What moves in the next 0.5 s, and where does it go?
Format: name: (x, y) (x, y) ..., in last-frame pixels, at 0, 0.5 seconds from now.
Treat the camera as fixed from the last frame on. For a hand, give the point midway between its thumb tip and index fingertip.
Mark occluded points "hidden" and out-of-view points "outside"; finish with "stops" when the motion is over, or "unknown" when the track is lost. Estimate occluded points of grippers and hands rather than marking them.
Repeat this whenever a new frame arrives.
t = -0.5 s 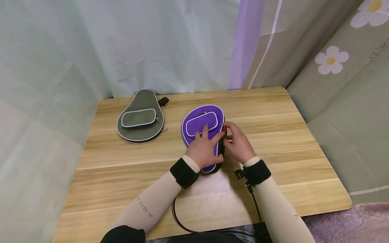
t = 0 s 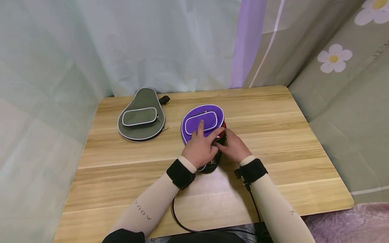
purple paddle case: (204, 136) (197, 131)
red paddle with white sticker: (223, 130) (211, 125)
left hand: (212, 136) (196, 129)
right hand: (212, 136) (201, 143)

